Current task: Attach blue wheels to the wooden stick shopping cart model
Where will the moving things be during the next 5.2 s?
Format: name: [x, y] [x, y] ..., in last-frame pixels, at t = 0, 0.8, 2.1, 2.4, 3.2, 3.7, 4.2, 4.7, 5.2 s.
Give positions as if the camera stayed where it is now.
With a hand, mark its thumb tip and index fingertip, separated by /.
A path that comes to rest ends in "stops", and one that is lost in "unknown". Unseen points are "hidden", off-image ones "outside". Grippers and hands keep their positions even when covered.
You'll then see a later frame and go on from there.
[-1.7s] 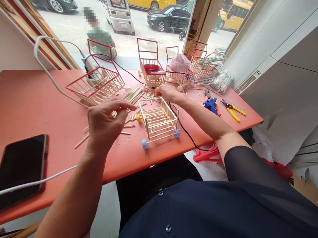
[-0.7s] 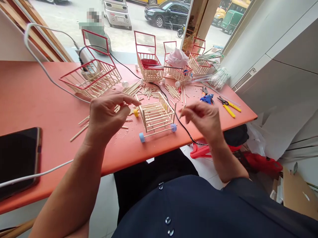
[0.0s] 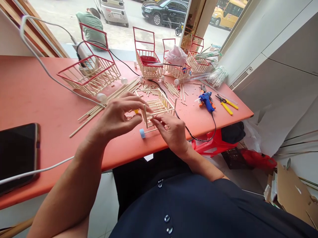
short wooden stick: [150, 121] [150, 120] [151, 119] [151, 118] [151, 118] [151, 118] [169, 126] [172, 128] [167, 131]
left hand: [143, 116]/[149, 118] [145, 118]/[150, 119] [152, 115]/[148, 120] [151, 115]/[147, 120] [152, 115]/[148, 121] [152, 115]/[148, 120] [152, 124]/[157, 115] [168, 129]/[173, 130] [166, 133]/[170, 134]
right hand: [149, 119]/[148, 120] [149, 119]/[148, 119] [147, 119]/[148, 120] [148, 120]/[149, 121] [147, 120]/[148, 121] [148, 121]/[148, 122] [165, 127]/[166, 132] [186, 115]/[185, 113] [205, 104]/[209, 100]

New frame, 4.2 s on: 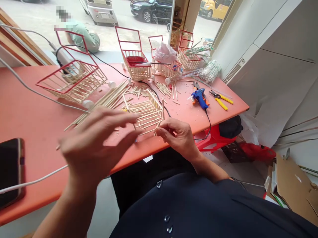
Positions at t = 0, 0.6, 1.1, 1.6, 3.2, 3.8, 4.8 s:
blue hot glue gun: [199, 96] [199, 96] [199, 95] [212, 89] [200, 104] [200, 116] [190, 119]
short wooden stick: [157, 129] [162, 130] [159, 133] [161, 135] [199, 129] [166, 127] [161, 129]
left hand: [139, 128]/[142, 119] [158, 132]/[164, 132] [157, 135]/[162, 136] [159, 136]/[163, 137] [205, 132]/[203, 140] [170, 129]/[167, 131] [164, 131]/[162, 131]
right hand: [151, 131]/[156, 135] [177, 115]/[176, 113] [199, 101]/[203, 96] [207, 93]/[209, 91] [189, 109]/[186, 110] [201, 125]/[192, 130] [190, 128]/[190, 134]

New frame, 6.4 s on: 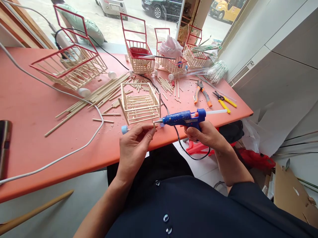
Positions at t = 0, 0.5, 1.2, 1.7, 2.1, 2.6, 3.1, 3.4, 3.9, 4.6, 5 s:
blue hot glue gun: [186, 118] [187, 117] [183, 126] [183, 127] [183, 128] [184, 129] [183, 127] [184, 129] [184, 128] [205, 94] [205, 93]
short wooden stick: [154, 125] [155, 127] [140, 125] [142, 125] [142, 127] [143, 127] [144, 126] [144, 126] [144, 127] [129, 126] [130, 125]
left hand: [156, 128]/[156, 127] [156, 130]/[156, 131] [146, 126]/[140, 129] [146, 126]/[140, 132] [146, 126]/[140, 133] [148, 126]/[140, 133] [149, 127]/[141, 133] [149, 126]/[142, 132] [149, 128]/[142, 133] [139, 127]/[129, 129] [134, 127]/[131, 127]
right hand: [184, 128]/[186, 133] [183, 127]/[188, 133] [179, 138]/[185, 141] [180, 138]/[186, 142] [179, 138]/[184, 141] [178, 140]/[184, 141] [178, 138]/[185, 139] [179, 139]/[184, 141] [180, 139]/[186, 141] [199, 105]/[203, 99] [202, 99]/[209, 93]

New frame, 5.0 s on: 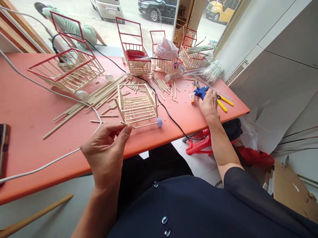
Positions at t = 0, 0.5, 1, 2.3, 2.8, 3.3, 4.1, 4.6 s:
short wooden stick: [127, 125] [129, 120] [127, 119] [123, 119] [140, 117] [144, 115] [145, 114] [146, 115]
left hand: [131, 127]/[128, 127] [131, 119]/[130, 123] [129, 116]/[129, 122] [124, 117]/[124, 121] [140, 116]/[142, 119] [144, 115]/[146, 119] [146, 115]/[146, 117] [147, 115]/[146, 117]
right hand: [199, 98]/[206, 92] [196, 97]/[202, 91] [154, 95]/[149, 90] [152, 99]/[144, 92] [150, 97]/[142, 96] [149, 99]/[140, 98] [147, 100]/[138, 99] [147, 100]/[138, 101]

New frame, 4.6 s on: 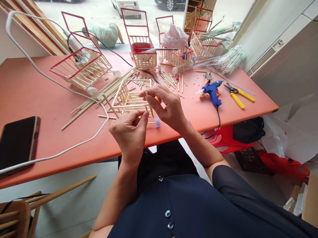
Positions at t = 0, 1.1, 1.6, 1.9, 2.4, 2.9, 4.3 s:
left hand: [147, 111]/[146, 113] [145, 112]/[145, 113] [145, 112]/[146, 113] [145, 112]/[146, 113] [145, 112]/[147, 115] [146, 111]/[146, 113] [146, 111]/[147, 120]

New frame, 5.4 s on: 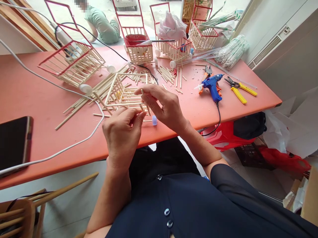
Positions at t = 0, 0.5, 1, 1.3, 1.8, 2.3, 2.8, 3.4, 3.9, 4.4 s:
left hand: [145, 110]/[143, 115] [143, 112]/[143, 117] [142, 112]/[141, 118] [141, 112]/[141, 118] [141, 109]/[142, 117] [140, 108]/[142, 120] [131, 111]/[134, 108] [133, 98]/[135, 106] [134, 97]/[132, 107] [137, 98]/[131, 110]
right hand: [145, 95]/[129, 93] [142, 93]/[130, 94] [138, 95]/[132, 97] [138, 96]/[133, 97] [137, 95]/[132, 96] [137, 98]/[133, 97] [147, 98]/[140, 89] [142, 108]/[147, 108] [133, 105]/[145, 110] [134, 104]/[146, 112]

